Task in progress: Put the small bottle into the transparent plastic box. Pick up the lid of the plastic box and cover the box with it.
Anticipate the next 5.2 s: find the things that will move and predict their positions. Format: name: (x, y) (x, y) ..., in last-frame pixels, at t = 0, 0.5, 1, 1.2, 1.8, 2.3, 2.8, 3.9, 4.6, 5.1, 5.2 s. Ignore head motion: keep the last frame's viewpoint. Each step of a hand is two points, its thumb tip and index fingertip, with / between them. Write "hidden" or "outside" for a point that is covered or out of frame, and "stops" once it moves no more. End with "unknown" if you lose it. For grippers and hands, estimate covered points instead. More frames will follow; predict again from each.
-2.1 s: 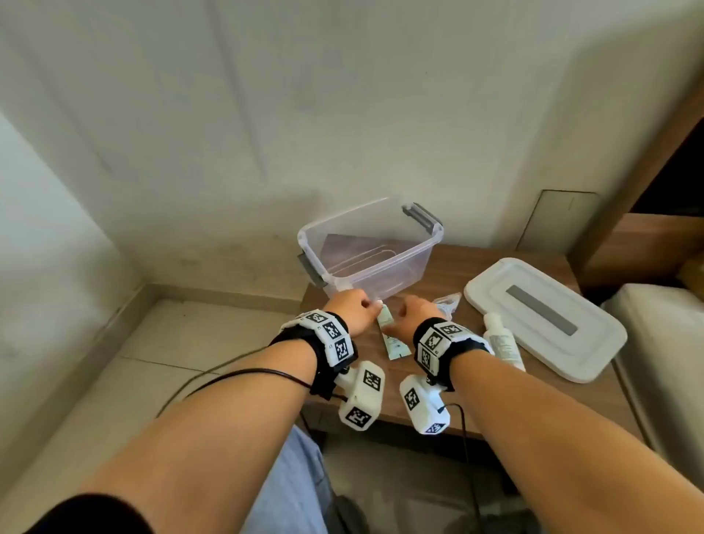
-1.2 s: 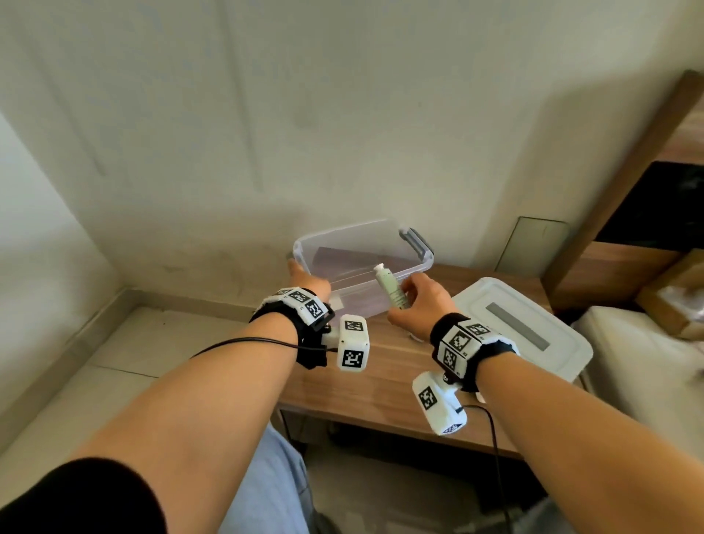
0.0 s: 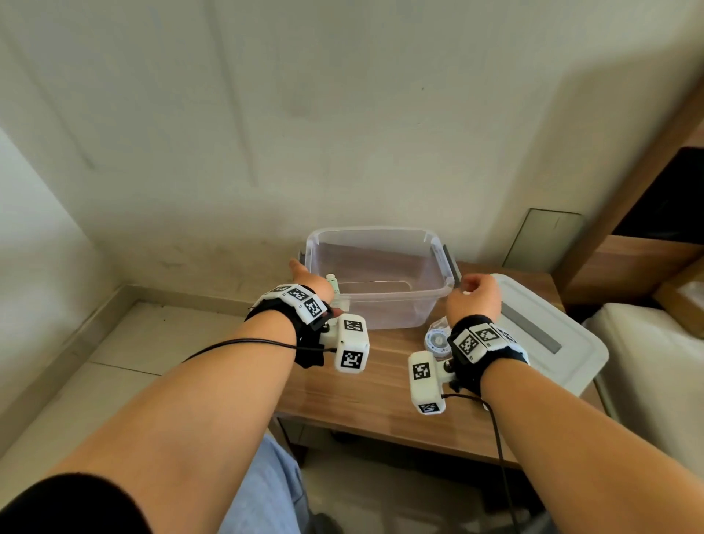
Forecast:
transparent plastic box: (380, 276) (381, 276) (380, 277) (380, 279) (393, 278) (393, 283) (398, 288) (397, 286) (401, 287) (409, 297) (409, 297)
clear correction tape dispenser: (438, 338) (430, 332) (466, 299) (470, 270) (372, 308) (387, 323) stops
white bottle with label: (490, 359) (490, 359) hidden hidden hidden hidden (487, 359) (427, 275) (413, 315) stops
left hand: (323, 291)/(294, 263) (326, 289)/(298, 262) (320, 286)/(294, 264) (320, 288)/(293, 263) (335, 288)/(302, 255) (326, 295)/(299, 258) (335, 311)/(302, 265) (342, 295)/(303, 264) (360, 275)/(322, 250) (506, 291)/(493, 278) (518, 305)/(506, 291)
right hand: (459, 289)/(464, 277) (430, 341)/(433, 322) (450, 301)/(472, 284) (448, 281)/(475, 254) (382, 283)/(385, 264) (459, 298)/(482, 289) (477, 384)/(501, 367) (430, 286)/(457, 257) (508, 298)/(529, 284) (593, 354)/(611, 348) (597, 360)/(616, 358)

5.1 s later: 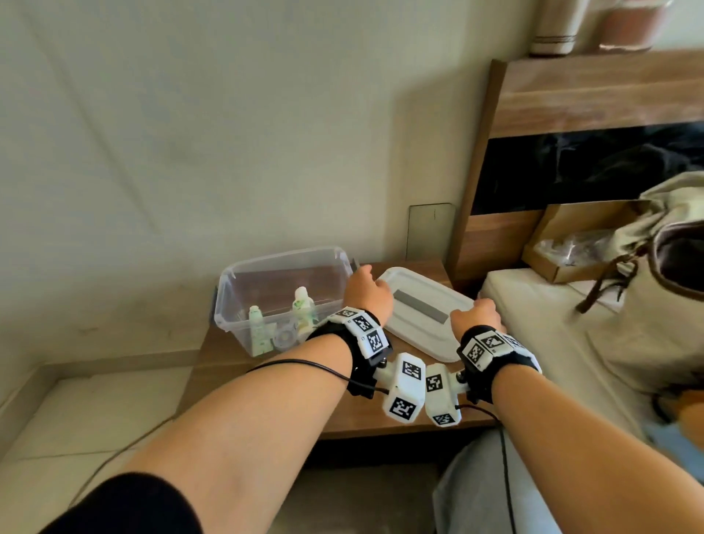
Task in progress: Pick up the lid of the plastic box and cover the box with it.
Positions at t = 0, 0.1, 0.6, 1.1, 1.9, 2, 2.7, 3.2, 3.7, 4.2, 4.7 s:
transparent plastic box: (286, 299) (286, 299) (286, 299) (286, 299) (286, 299) (286, 299) (286, 299) (286, 299) (315, 297) (319, 291) (322, 285)
white lid with gray handle: (424, 310) (425, 310) (418, 313) (443, 288) (312, 258) (300, 265) (297, 281) (303, 279) (330, 277) (331, 274) (332, 270)
left hand: (375, 279)/(368, 270) (391, 288)/(385, 279) (396, 311)/(377, 309) (409, 299)/(402, 301) (233, 257)/(234, 275) (225, 281)/(229, 288) (224, 297)/(220, 308) (229, 292)/(227, 304) (262, 282)/(257, 296) (270, 278)/(264, 286) (273, 272)/(267, 282)
right hand: (460, 315)/(476, 307) (466, 320)/(484, 314) (467, 326)/(476, 330) (486, 313)/(485, 306) (369, 261)/(367, 251) (356, 258)/(357, 251) (347, 271)/(348, 266) (345, 271)/(358, 287) (375, 273)/(388, 282) (380, 272)/(388, 279) (383, 267)/(390, 272)

